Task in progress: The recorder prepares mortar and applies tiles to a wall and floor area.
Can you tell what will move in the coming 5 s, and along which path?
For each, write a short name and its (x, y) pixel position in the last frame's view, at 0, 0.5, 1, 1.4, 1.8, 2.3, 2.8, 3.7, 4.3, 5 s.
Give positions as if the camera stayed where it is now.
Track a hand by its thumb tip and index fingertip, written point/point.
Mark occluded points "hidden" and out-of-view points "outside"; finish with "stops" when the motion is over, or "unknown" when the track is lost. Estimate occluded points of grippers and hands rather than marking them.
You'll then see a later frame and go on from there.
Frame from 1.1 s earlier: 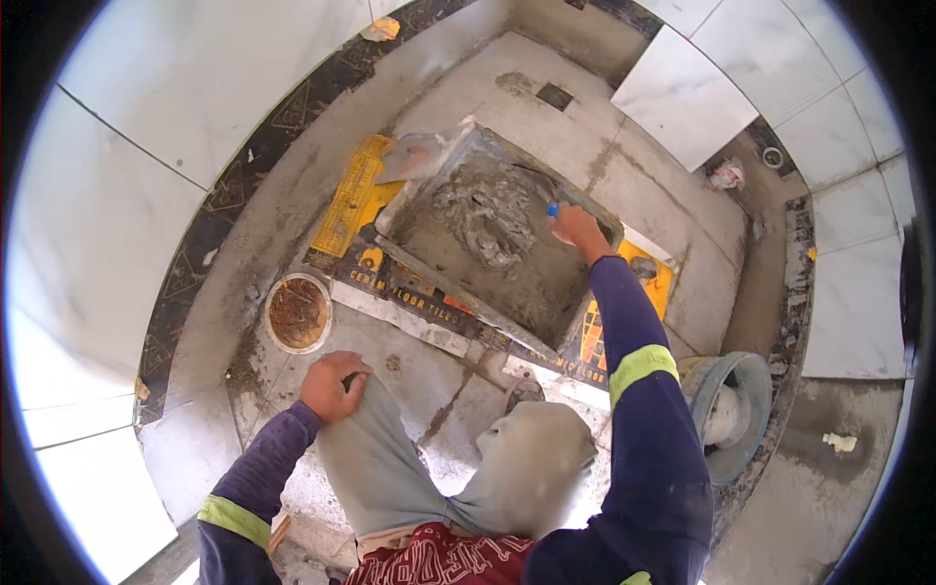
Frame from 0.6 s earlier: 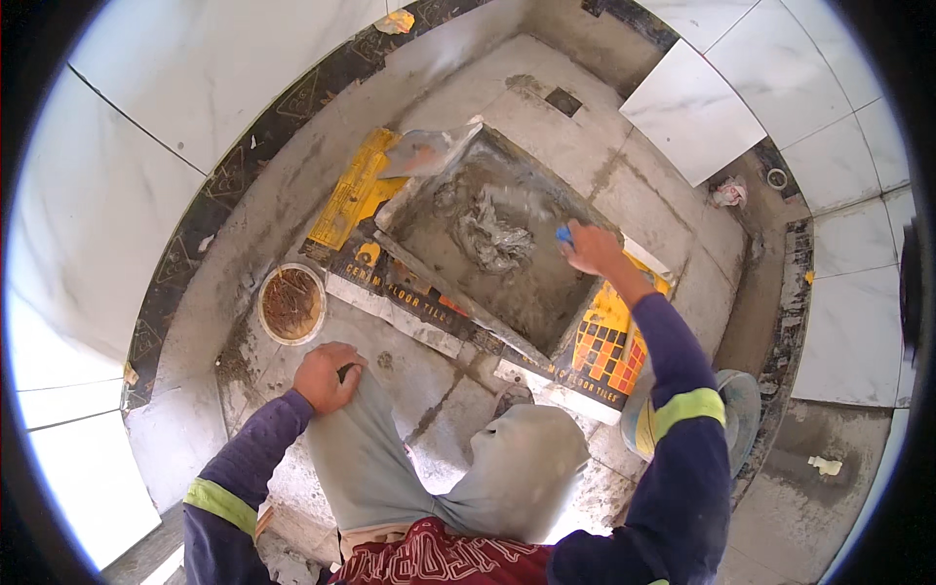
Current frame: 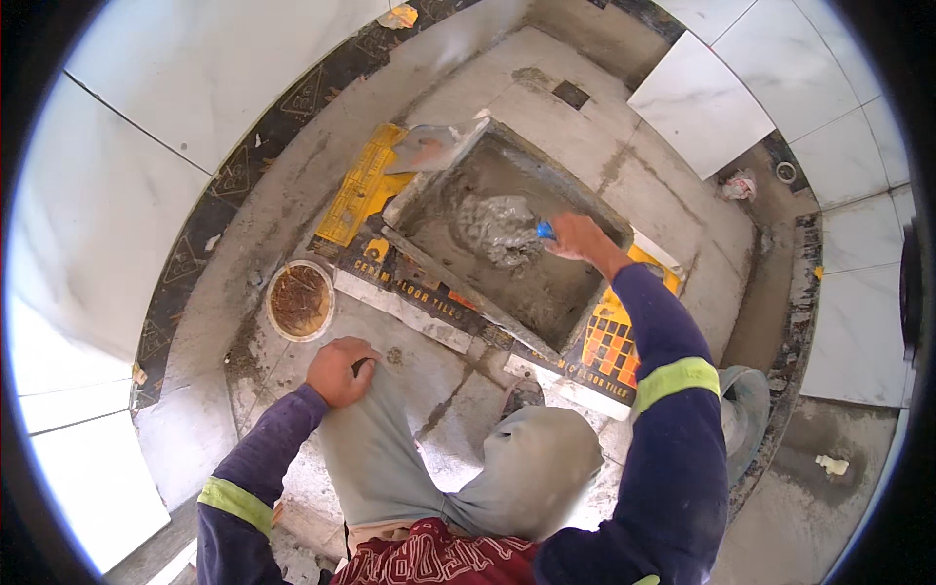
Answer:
trowel with blue handle: (535, 231) (555, 265) (559, 289) (562, 275) (575, 273) (584, 241) (609, 244) (579, 259) (549, 246) (571, 216)
left hand: (369, 366)/(376, 359) (375, 359)/(382, 353) (368, 355)/(376, 350) (349, 362)/(357, 358) (350, 362)/(358, 357) (338, 363)/(343, 357) (294, 472)/(291, 459) (315, 541)/(303, 527) stops
right hand: (549, 244)/(558, 230) (552, 274)/(565, 286) (547, 294)/(558, 303) (551, 271)/(553, 282) (548, 264)/(543, 274) (584, 261)/(592, 255) (617, 246)/(607, 233) (589, 254)/(575, 250) (561, 246)/(549, 241) (584, 214)/(566, 213)

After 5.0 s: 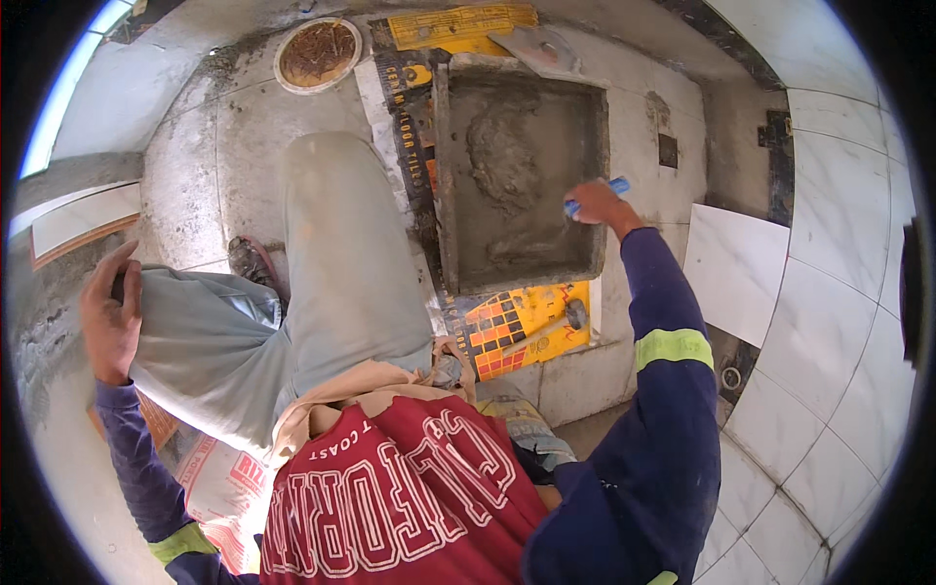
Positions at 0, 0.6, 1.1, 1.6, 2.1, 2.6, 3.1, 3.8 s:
trowel with blue handle: (570, 209) (605, 194) (569, 198) (541, 190) (554, 213) (514, 204) (549, 256) (555, 185)
left hand: (128, 266)/(129, 244) (130, 262)/(131, 239) (129, 267)/(128, 243) (156, 197)/(159, 167) (197, 159)/(202, 139) (171, 151)/(175, 131) (152, 165)/(157, 143) (178, 153)/(186, 129)
right hand: (580, 218)/(569, 203) (601, 212)/(610, 204) (569, 215)/(580, 206) (536, 198)/(546, 201) (542, 207)/(552, 223) (495, 196)/(507, 217) (540, 255)/(559, 255) (547, 188)/(564, 198)

